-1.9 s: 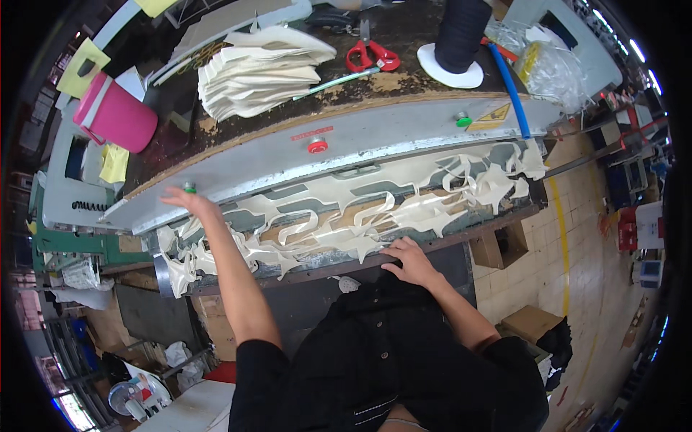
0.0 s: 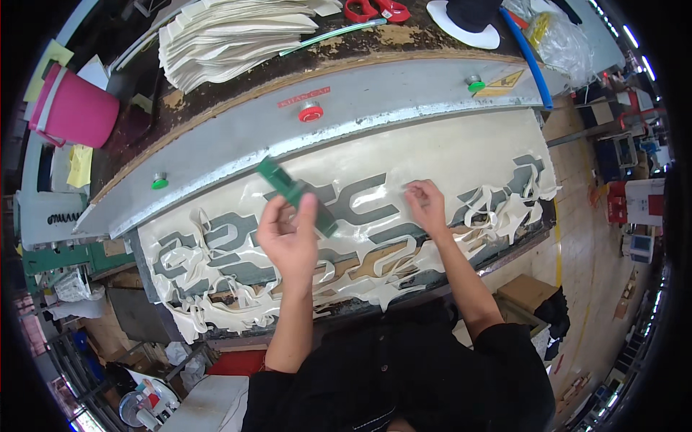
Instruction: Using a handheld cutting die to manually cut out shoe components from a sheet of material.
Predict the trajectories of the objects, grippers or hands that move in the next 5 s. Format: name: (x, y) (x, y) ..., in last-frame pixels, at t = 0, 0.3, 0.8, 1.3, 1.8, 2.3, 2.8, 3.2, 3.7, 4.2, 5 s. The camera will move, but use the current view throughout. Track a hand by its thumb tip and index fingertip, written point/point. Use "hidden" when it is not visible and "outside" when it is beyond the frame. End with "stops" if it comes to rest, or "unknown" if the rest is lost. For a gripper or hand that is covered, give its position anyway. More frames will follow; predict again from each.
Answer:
green metal cutting die: (296, 197) (357, 208) (367, 181) (369, 184) (372, 185) (374, 184) (377, 187) (378, 189) (375, 186) (369, 182) hidden
cream material sheet with cutouts: (351, 225) (351, 225) (351, 225) (351, 225) (351, 225) (351, 225) (351, 225) (351, 225) (351, 225) (351, 225) (368, 214)
sliding press cutting table: (362, 270) (362, 270) (362, 270) (362, 270) (362, 270) (362, 270) (362, 270) (362, 270) (362, 270) (362, 270) (365, 240)
left hand: (308, 198)/(301, 193) (314, 195)/(325, 192) (360, 213)/(347, 204) (357, 214)/(346, 202) (358, 216)/(348, 202) (359, 216)/(348, 202) (360, 220)/(350, 207) (360, 222)/(348, 210) (358, 220)/(349, 208) (353, 218)/(343, 206) (401, 284)/(388, 274)
right hand: (401, 197)/(404, 188) (399, 221)/(389, 209) (400, 186)/(400, 163) (403, 184)/(401, 159) (406, 185)/(402, 162) (408, 185)/(404, 161) (410, 188)/(405, 163) (413, 190)/(406, 166) (407, 187)/(403, 160) (405, 184)/(400, 159) (442, 209)/(442, 200)

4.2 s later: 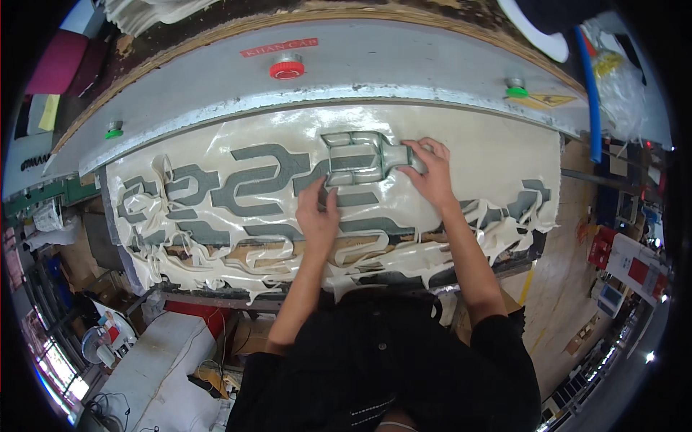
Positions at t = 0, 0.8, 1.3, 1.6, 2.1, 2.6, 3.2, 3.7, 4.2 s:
green metal cutting die: (361, 158) hidden hidden hidden (370, 207) (343, 278) (308, 332) (278, 342) (181, 328)
cream material sheet with cutouts: (337, 194) (349, 192) (370, 199) (352, 175) (338, 199) stops
sliding press cutting table: (341, 251) (341, 212) (347, 189) (339, 181) (338, 240) stops
cream forked cut piece: hidden hidden hidden hidden hidden (368, 271) (324, 327) (309, 332) (400, 271)
left hand: (332, 194)/(323, 179) (365, 279)/(354, 266) (363, 272)/(360, 259) (364, 272)/(359, 259) (421, 222)/(418, 207) (352, 288)/(331, 268) (294, 325)/(308, 310) (283, 355)/(280, 337) (170, 336)/(171, 314)
right hand: (401, 172)/(405, 143) (434, 220)/(437, 208) (402, 268)/(409, 252) (401, 266)/(410, 253) (422, 217)/(426, 212) (420, 216)/(423, 214) (326, 314)/(326, 301) (300, 324)/(303, 316) (416, 281)/(418, 275)

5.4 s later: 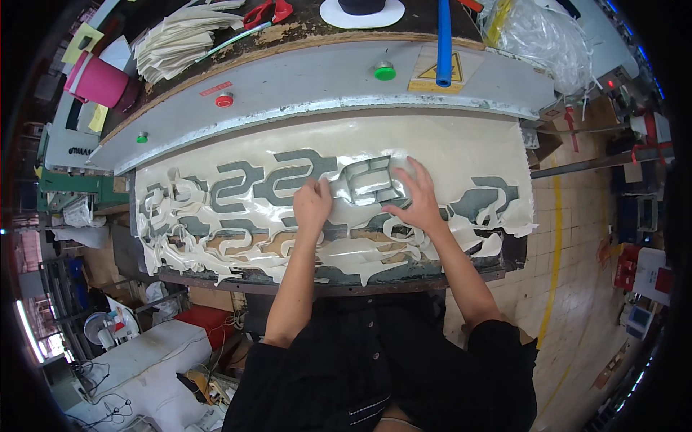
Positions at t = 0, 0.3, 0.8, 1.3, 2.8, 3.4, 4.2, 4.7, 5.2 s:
green metal cutting die: (368, 180) (368, 178) (366, 178) (362, 178) (362, 172) hidden hidden (368, 165) (362, 165)
sliding press cutting table: (333, 246) (333, 246) (333, 246) (333, 246) (333, 246) (325, 220) (326, 214) (336, 248) (336, 248)
left hand: (331, 183)/(319, 187) (344, 206)/(325, 186) (343, 208)/(325, 188) (343, 208)/(323, 189) (339, 212)/(321, 191) (351, 279)/(345, 265) (351, 267)/(341, 255) (372, 225)/(364, 218) (368, 194)/(361, 175)
right hand: (387, 204)/(399, 168) (389, 202)/(386, 185) (392, 203)/(386, 186) (397, 205)/(388, 190) (397, 203)/(388, 184) (364, 198)/(374, 194) (389, 266)/(393, 253) (409, 221)/(410, 216) (405, 177)/(406, 174)

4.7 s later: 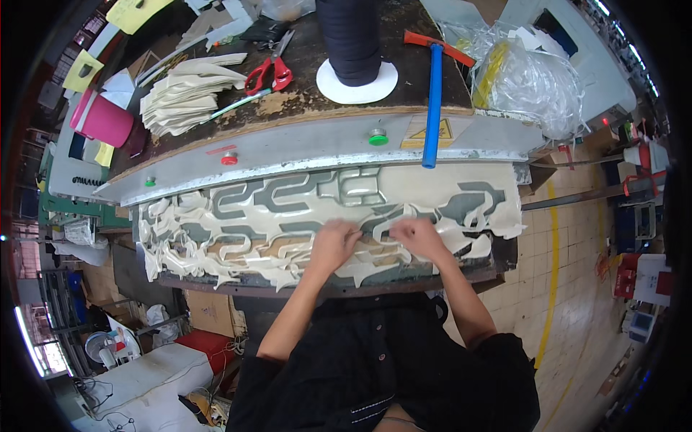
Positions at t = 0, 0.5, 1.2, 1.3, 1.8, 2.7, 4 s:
green metal cutting die: (357, 186) (350, 184) (369, 209) (363, 218) (401, 235) (380, 253) (368, 178)
cream forked cut piece: hidden hidden (377, 200) (369, 223) (396, 257) (375, 241) hidden
left hand: (361, 238)/(355, 232) (356, 209)/(349, 193) (328, 205)/(337, 197) (329, 221)/(339, 209) (388, 251)/(388, 251) (389, 278)/(391, 205) (358, 201)/(347, 177)
right hand: (395, 234)/(396, 230) (391, 197)/(393, 194) (395, 225)/(396, 205) (395, 238)/(390, 224) (402, 247)/(401, 230) (388, 266)/(383, 242) (394, 188)/(393, 173)

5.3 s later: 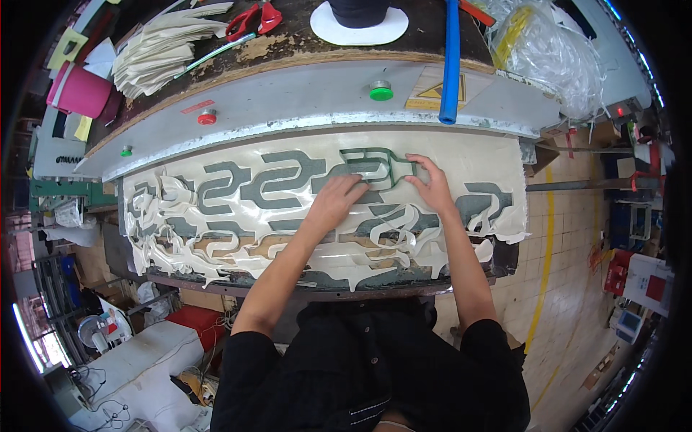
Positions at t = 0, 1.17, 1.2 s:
left hand: (355, 197)/(366, 184) (347, 195)/(344, 184) (347, 194)/(344, 184)

